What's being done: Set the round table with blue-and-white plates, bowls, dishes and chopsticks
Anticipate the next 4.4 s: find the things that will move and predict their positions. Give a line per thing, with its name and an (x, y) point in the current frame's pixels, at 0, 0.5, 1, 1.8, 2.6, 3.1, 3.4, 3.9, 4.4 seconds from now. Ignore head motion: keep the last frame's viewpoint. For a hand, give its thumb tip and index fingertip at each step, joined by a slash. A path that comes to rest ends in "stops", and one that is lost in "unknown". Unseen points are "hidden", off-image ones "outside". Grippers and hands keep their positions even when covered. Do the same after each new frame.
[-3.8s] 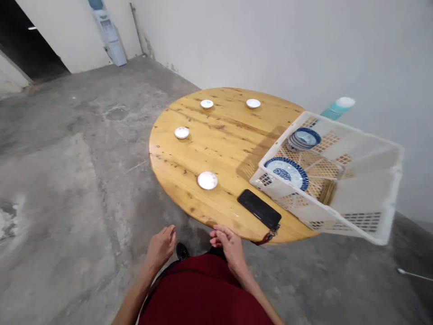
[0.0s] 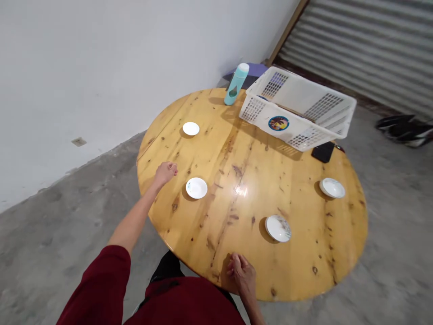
small white dish: (191, 128) (191, 128) (194, 134) (200, 183) (199, 183) (216, 198) (260, 224) (279, 218) (271, 218)
right hand: (233, 251)/(230, 263) (232, 241)/(230, 259) (232, 239)/(230, 259) (236, 244)/(234, 258) (237, 243)/(235, 255) (244, 236)/(238, 244) (285, 233)/(274, 229) (305, 223)/(295, 220) (297, 223)/(290, 217)

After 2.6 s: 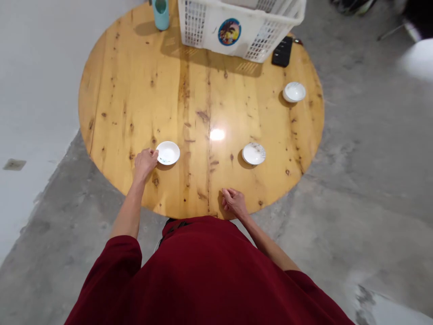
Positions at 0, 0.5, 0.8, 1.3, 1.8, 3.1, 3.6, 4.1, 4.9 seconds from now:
small white dish: (168, 153) (192, 159) (240, 163) (261, 146) (253, 149) (302, 167) (377, 154) (380, 125) (319, 70)
left hand: (157, 152)/(156, 157) (184, 162)/(185, 163) (229, 162)/(229, 166) (255, 145)/(254, 154) (247, 150)/(243, 145) (292, 161)/(289, 163) (360, 151)/(357, 154) (369, 126)/(361, 128) (313, 75)/(310, 79)
right hand: (221, 189)/(223, 198) (224, 180)/(222, 188) (255, 160)/(246, 162) (270, 142)/(262, 143) (264, 145)/(257, 143) unknown

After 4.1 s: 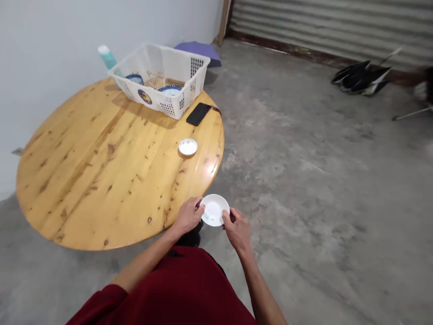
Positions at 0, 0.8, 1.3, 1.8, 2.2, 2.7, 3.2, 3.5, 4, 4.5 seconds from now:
small white dish: (214, 209) (194, 145) (189, 149) (186, 151) (186, 153) (208, 144) (224, 131) (232, 135) (257, 109) (269, 90)
left hand: (203, 206)/(206, 206) (185, 146)/(186, 149) (181, 150)/(183, 152) (178, 152)/(179, 153) (179, 150)/(182, 154) (201, 140)/(204, 144) (216, 128)/(218, 134) (224, 132)/(225, 137) (249, 105)/(250, 111) (262, 89)/(263, 94)
right hand: (225, 211)/(221, 215) (200, 142)/(204, 148) (195, 142)/(195, 147) (192, 144)/(191, 147) (191, 145)/(191, 150) (213, 135)/(211, 140) (229, 124)/(226, 132) (237, 127)/(235, 136) (263, 101)/(259, 110) (275, 78)/(271, 90)

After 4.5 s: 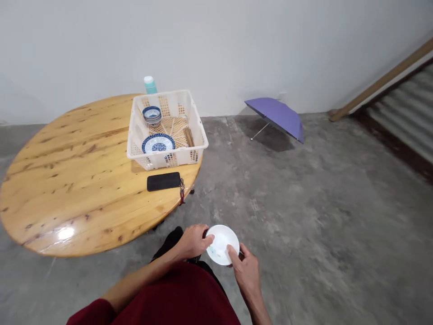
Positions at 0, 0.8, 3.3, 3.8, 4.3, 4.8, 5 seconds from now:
small white dish: (222, 245) (182, 147) (178, 117) stops
left hand: (211, 236)/(210, 242) (171, 140)/(171, 149) unknown
right hand: (229, 245)/(227, 247) (182, 140)/(184, 145) (176, 110)/(177, 110) (226, 116)/(225, 110) (202, 177)/(204, 179) (208, 177)/(207, 180) (213, 180)/(212, 182)

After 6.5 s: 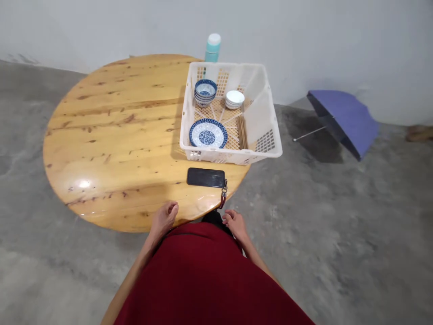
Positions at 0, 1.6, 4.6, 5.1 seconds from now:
blue-and-white patterned plate: (208, 135) (206, 137) (103, 179) (114, 139)
right hand: (225, 216)/(222, 214) (217, 136)/(218, 134) (108, 182)/(114, 181) (114, 144)/(118, 145)

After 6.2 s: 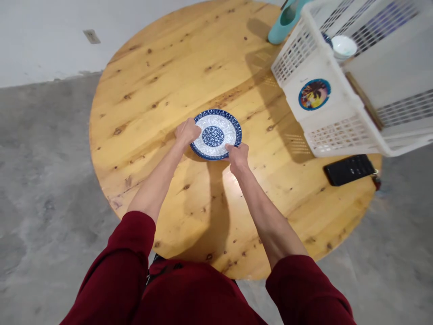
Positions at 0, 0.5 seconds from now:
right hand: (225, 145)/(225, 142) (235, 144)/(237, 142)

